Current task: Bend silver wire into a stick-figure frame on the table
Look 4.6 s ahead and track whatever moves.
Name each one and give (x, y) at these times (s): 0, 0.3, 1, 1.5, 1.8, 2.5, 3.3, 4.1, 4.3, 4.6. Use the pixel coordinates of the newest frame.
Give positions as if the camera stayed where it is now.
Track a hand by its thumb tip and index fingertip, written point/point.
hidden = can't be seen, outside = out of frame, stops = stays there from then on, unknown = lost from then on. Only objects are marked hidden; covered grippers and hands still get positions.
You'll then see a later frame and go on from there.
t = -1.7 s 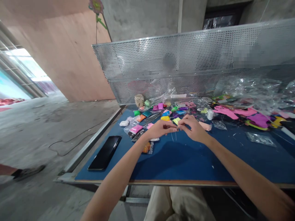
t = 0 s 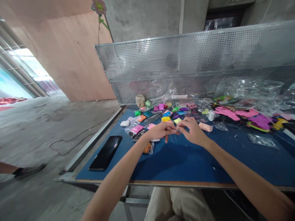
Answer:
thin silver wire: (175, 134) (175, 135) (175, 130) (176, 127) (177, 126) (178, 126) (176, 123) (176, 118) (176, 114) (175, 117)
left hand: (178, 132)/(179, 133) (178, 133)/(179, 134) (177, 130)/(175, 131) (176, 128)/(174, 128) (175, 127)/(175, 127) (177, 124)/(174, 122) (170, 117)/(171, 120) (166, 114)/(169, 117) stops
right hand: (178, 127)/(178, 130) (178, 128)/(179, 131) (178, 126)/(180, 130) (179, 124)/(179, 128) (179, 124)/(180, 127) (181, 122)/(180, 125) (181, 122)/(180, 124) (187, 118)/(184, 116) (192, 114)/(192, 109) (182, 121)/(179, 121)

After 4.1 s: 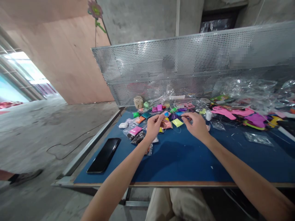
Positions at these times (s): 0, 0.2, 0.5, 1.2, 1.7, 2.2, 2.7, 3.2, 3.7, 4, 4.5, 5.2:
thin silver wire: (174, 118) (174, 115) (173, 118) (174, 118) (174, 120) (173, 130) (173, 139) (167, 139) (166, 138) (183, 113) (183, 121) (176, 121)
left hand: (164, 115)/(167, 118) (160, 114)/(163, 117) (162, 115)/(165, 118) (165, 117)/(168, 121) (162, 116)/(165, 119) (165, 120)/(166, 126) (171, 131)/(171, 137) (167, 130)/(167, 135) (164, 123)/(167, 125) (139, 105)/(152, 110) (183, 130)/(181, 127) (174, 121)/(176, 122)
right hand: (184, 118)/(182, 117) (189, 114)/(189, 110) (180, 122)/(177, 122) (188, 113)/(186, 112) (198, 112)/(193, 114) (194, 127)/(192, 131) (185, 142)/(182, 141) (176, 140)/(175, 140) (174, 135)/(172, 137) (184, 117)/(181, 117) (183, 118)/(182, 117) (177, 124)/(176, 124)

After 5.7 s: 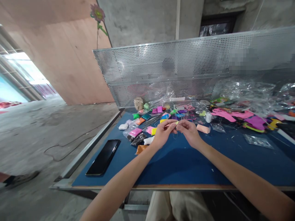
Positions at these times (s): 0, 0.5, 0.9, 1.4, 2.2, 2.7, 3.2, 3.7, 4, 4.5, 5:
left hand: (176, 124)/(177, 123) (171, 121)/(172, 122) (172, 125)/(173, 127) (172, 126)/(173, 128) (174, 129)/(175, 129) (174, 129)/(174, 130) (172, 127)/(173, 128) (176, 131)/(176, 131) (178, 133)/(178, 133) (174, 127)/(175, 129) (176, 127)/(175, 128)
right hand: (177, 127)/(178, 126) (180, 123)/(177, 124) (177, 126)/(175, 127) (193, 114)/(180, 119) (191, 115)/(186, 115) (188, 124)/(187, 109) (183, 124)/(179, 116) (177, 126)/(175, 126) (179, 123)/(177, 124) (179, 123)/(178, 122) (180, 121)/(180, 120)

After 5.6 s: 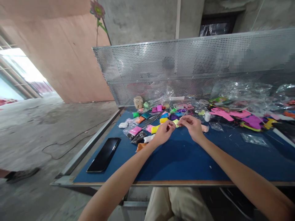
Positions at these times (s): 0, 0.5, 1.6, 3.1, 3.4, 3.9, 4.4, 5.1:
thin silver wire: (179, 122) (179, 123) (178, 127) (181, 133) (181, 133) (181, 133) (180, 132) (179, 130)
left hand: (176, 127)/(175, 128) (176, 127)/(177, 129) (179, 131)/(179, 133) (180, 136)/(181, 138) (180, 136)/(181, 138) (181, 136)/(181, 138) (180, 134)/(180, 136) (178, 131)/(177, 135)
right hand: (181, 120)/(181, 119) (179, 122)/(179, 123) (178, 126)/(176, 126) (182, 123)/(181, 123) (182, 128)/(179, 123) (182, 128)/(178, 122) (180, 124)/(175, 124) (180, 128)/(178, 129)

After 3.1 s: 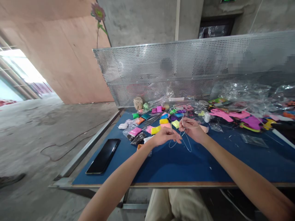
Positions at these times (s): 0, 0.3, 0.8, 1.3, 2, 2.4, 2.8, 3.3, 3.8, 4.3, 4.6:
thin silver wire: (181, 134) (181, 134) (181, 134) (180, 133) (179, 131) (178, 128) (178, 129) (177, 127) stops
left hand: (180, 137)/(181, 139) (180, 137)/(181, 139) (181, 137)/(181, 139) (180, 135)/(180, 137) (178, 131)/(177, 135) (177, 133)/(178, 132) (179, 133)/(177, 134) (179, 132)/(175, 131) (175, 127)/(175, 129) stops
right hand: (182, 124)/(181, 124) (182, 129)/(179, 123) (182, 129)/(178, 122) (180, 125)/(175, 125) (180, 129)/(178, 130) (180, 127)/(179, 127) (178, 127)/(175, 127) (178, 129)/(174, 125) (178, 127)/(175, 125) (176, 127)/(174, 123) (176, 127)/(174, 124)

